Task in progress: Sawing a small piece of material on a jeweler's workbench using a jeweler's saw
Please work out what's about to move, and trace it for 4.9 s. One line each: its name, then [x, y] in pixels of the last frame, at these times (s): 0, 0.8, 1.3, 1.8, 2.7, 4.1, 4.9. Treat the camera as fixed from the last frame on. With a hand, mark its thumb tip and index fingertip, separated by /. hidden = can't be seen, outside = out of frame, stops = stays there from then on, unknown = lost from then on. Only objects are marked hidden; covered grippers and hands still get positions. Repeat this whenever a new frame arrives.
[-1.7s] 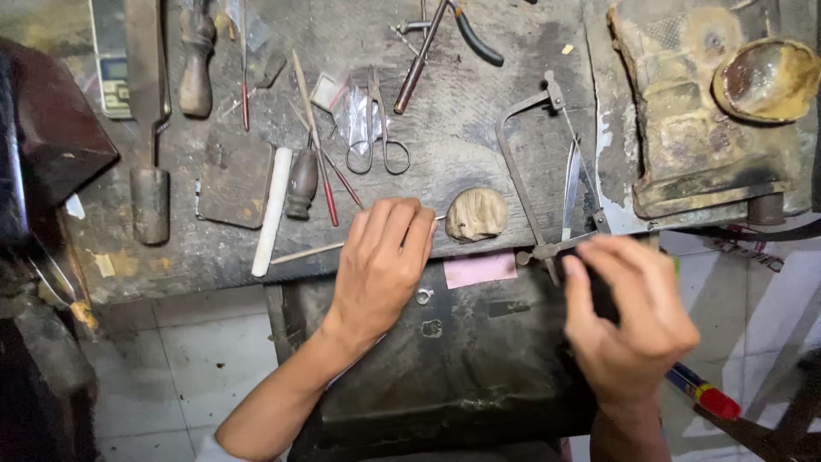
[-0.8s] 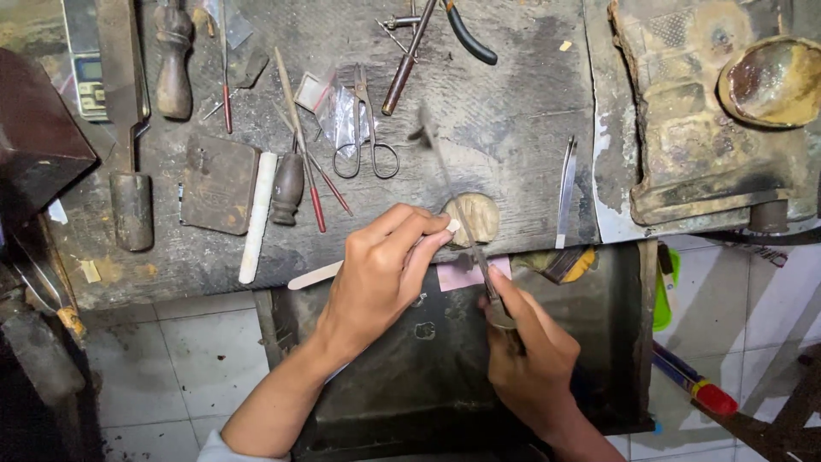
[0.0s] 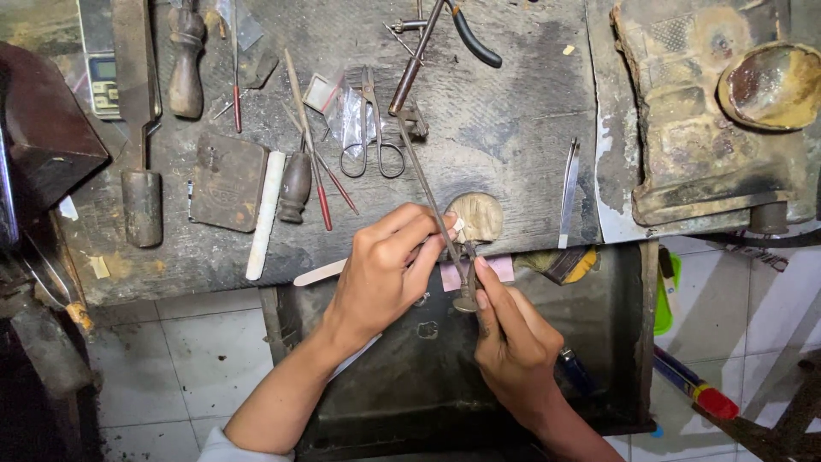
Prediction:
jeweler's saw: [440, 225] [440, 226] [457, 258] [540, 274] [518, 259] [461, 231] [477, 272]
left hand: [442, 232]/[442, 240] [442, 234]/[439, 240] [440, 235]/[438, 237] [446, 238]/[447, 227] [442, 233]/[448, 220] [449, 235]/[447, 239] [447, 236]/[442, 242]
right hand: [485, 294]/[479, 265] [486, 297]/[477, 267] [497, 322]/[489, 296] [537, 352]/[539, 322] [516, 338]/[530, 308] [492, 302]/[484, 272] [510, 345]/[505, 316]

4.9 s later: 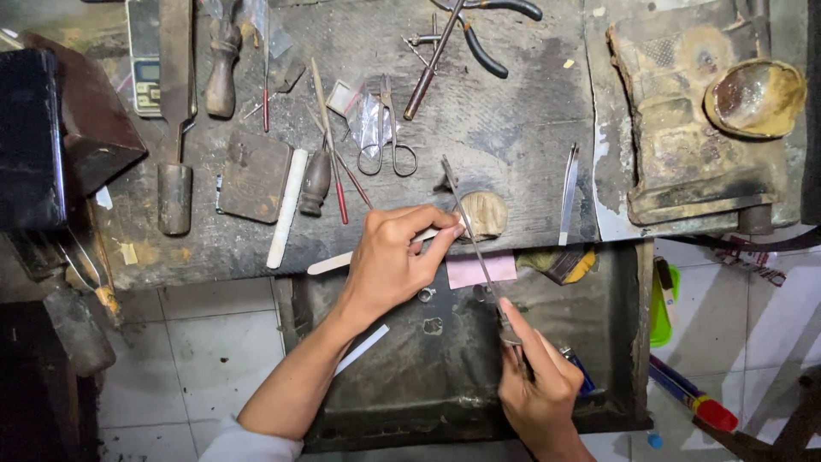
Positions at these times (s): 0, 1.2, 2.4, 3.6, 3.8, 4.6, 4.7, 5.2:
jeweler's saw: [482, 266] [477, 247] [468, 233] [584, 238] [586, 231] [571, 230] [555, 234] [488, 243]
thin flat strip with rounded ends: [387, 246] [387, 247] [386, 248] [445, 282] [448, 285] [429, 287] [411, 269] [390, 248]
left hand: [457, 227]/[451, 234] [458, 230]/[454, 232] [458, 228]/[451, 235] [455, 242]/[433, 201] [459, 246]/[439, 207] [459, 246]/[446, 222] [453, 242]/[451, 233] [460, 226]/[456, 217]
right hand: [513, 336]/[509, 307] [495, 314]/[497, 281] [495, 300]/[489, 268] [544, 330]/[566, 295] [537, 327]/[563, 288] [518, 335]/[552, 291] [513, 337]/[539, 290] [504, 315]/[503, 308]

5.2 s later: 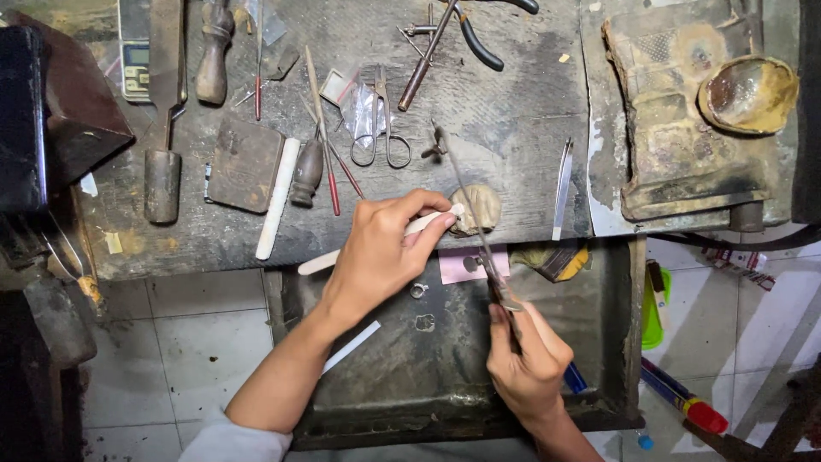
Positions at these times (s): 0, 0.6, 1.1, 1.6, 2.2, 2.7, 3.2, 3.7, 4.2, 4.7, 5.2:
jeweler's saw: [480, 237] [466, 229] [465, 225] [463, 228] [477, 260] [481, 271] [482, 268] [474, 254] [470, 235] [464, 229] [473, 249]
left hand: [451, 219]/[448, 210] [452, 219]/[443, 222] [450, 219]/[443, 221] [449, 220]/[443, 224] [450, 220]/[444, 223] [450, 222]/[443, 225] [449, 224]/[443, 226] [451, 223]/[443, 228] [450, 223]/[441, 228] stops
right hand: [495, 310]/[494, 303] [486, 297]/[484, 272] [485, 298]/[487, 267] [487, 304]/[487, 270] [501, 340]/[503, 308] [504, 348]/[506, 318] [502, 342]/[503, 313] [494, 328]/[496, 297] [487, 306]/[491, 277] [489, 307]/[487, 275] [496, 326]/[497, 292]

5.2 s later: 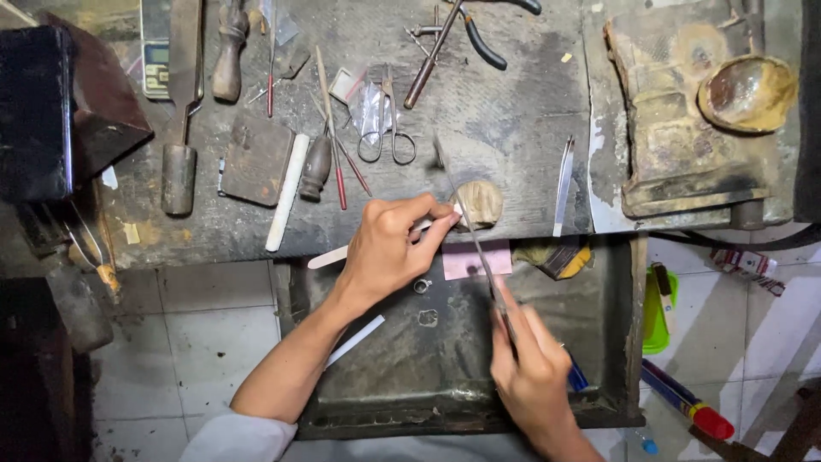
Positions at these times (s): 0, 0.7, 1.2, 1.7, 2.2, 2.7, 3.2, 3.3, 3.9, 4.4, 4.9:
jeweler's saw: [476, 244] [475, 237] [474, 236] [480, 258] [488, 268] [487, 264] [479, 248] [472, 236] [486, 267] [487, 261] [479, 242]
right hand: [497, 320]/[498, 286] [491, 308]/[494, 276] [491, 306]/[493, 275] [501, 330]/[501, 298] [507, 339]/[510, 308] [515, 335]/[508, 309] [502, 320]/[498, 290] [495, 310]/[496, 277] [510, 344]/[511, 307] [508, 335]/[507, 305] [499, 317]/[500, 283]

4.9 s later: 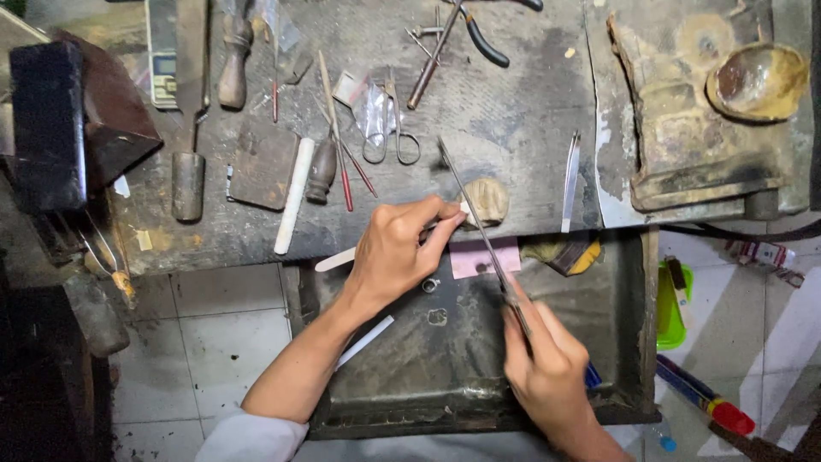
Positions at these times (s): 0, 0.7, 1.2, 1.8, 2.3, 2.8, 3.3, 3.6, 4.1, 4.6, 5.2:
jeweler's saw: [486, 241] [499, 269] [489, 257] [485, 237] [489, 256] [504, 260] [492, 246] [501, 268] [496, 262] [482, 233] [490, 259]
right hand: [508, 317]/[508, 283] [524, 344]/[521, 313] [512, 334]/[512, 297] [504, 307]/[497, 282] [511, 332]/[510, 296] [521, 344]/[516, 331] [508, 324]/[506, 309] [517, 347]/[516, 323] [517, 335]/[514, 306] [502, 308]/[502, 273] [516, 335]/[515, 300]

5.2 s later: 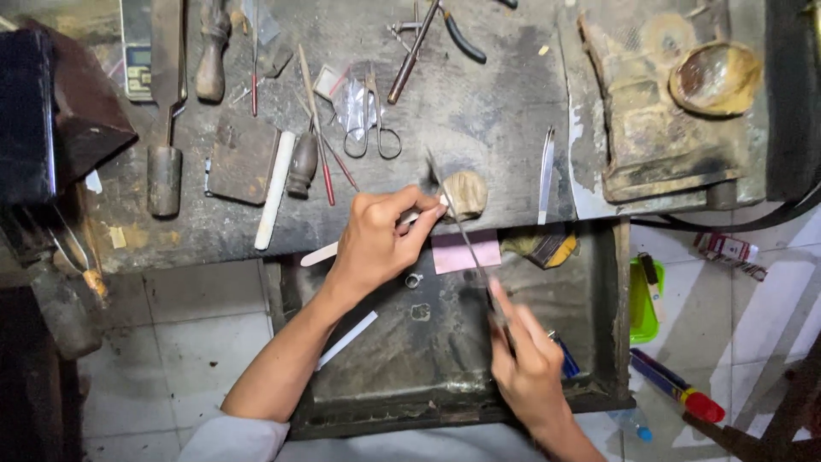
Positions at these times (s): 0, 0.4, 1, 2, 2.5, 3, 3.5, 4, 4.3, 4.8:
jeweler's saw: [471, 250] [466, 245] [476, 246] [469, 234] [484, 262] [480, 244] [526, 243] [529, 236] [534, 236] [518, 233]
thin flat strip with rounded ends: [375, 231] [374, 233] [376, 232] [376, 230] [371, 230] [373, 232] [372, 227] [360, 222] [366, 216] [366, 216]
left hand: [441, 209]/[430, 216] [441, 210]/[429, 215] [441, 212]/[431, 212] [440, 212]/[432, 213] [438, 212]/[429, 214] [440, 213]/[430, 215] [438, 210]/[427, 208] [427, 192]/[425, 186] [387, 179]/[377, 161] [276, 225]/[262, 218]
right hand: [497, 324]/[495, 289] [498, 322]/[492, 282] [497, 320]/[496, 289] [490, 317]/[489, 281] [506, 341]/[501, 329] [493, 318]/[490, 308] [523, 324]/[531, 297] [525, 317]/[532, 290] [529, 316]/[535, 290] [520, 315]/[525, 286]

